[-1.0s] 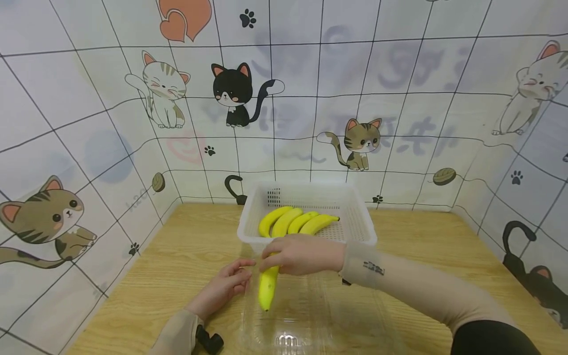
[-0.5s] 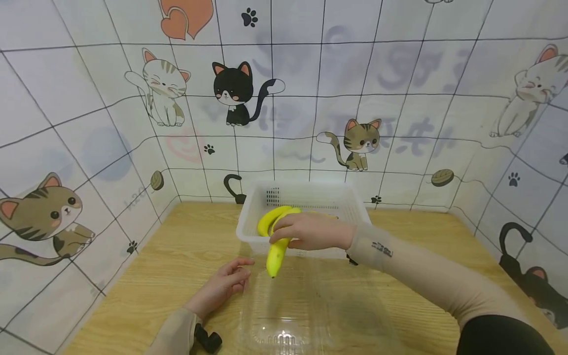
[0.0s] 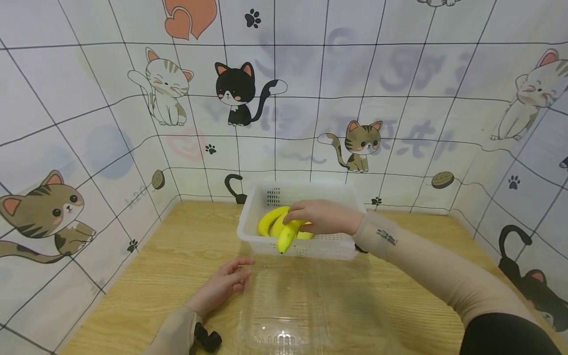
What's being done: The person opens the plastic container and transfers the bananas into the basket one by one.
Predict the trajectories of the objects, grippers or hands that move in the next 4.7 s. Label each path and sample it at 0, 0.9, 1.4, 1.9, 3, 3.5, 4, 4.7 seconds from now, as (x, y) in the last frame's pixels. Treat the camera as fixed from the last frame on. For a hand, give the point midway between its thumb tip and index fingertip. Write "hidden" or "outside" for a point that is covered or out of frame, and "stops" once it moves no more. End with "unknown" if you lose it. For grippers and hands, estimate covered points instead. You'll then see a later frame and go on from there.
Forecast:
yellow banana: (289, 232) (308, 221) (316, 225) (325, 228) (328, 235) stops
right hand: (296, 229) (316, 219) (323, 222) (332, 227) (330, 237) (328, 237) (331, 227) (344, 216)

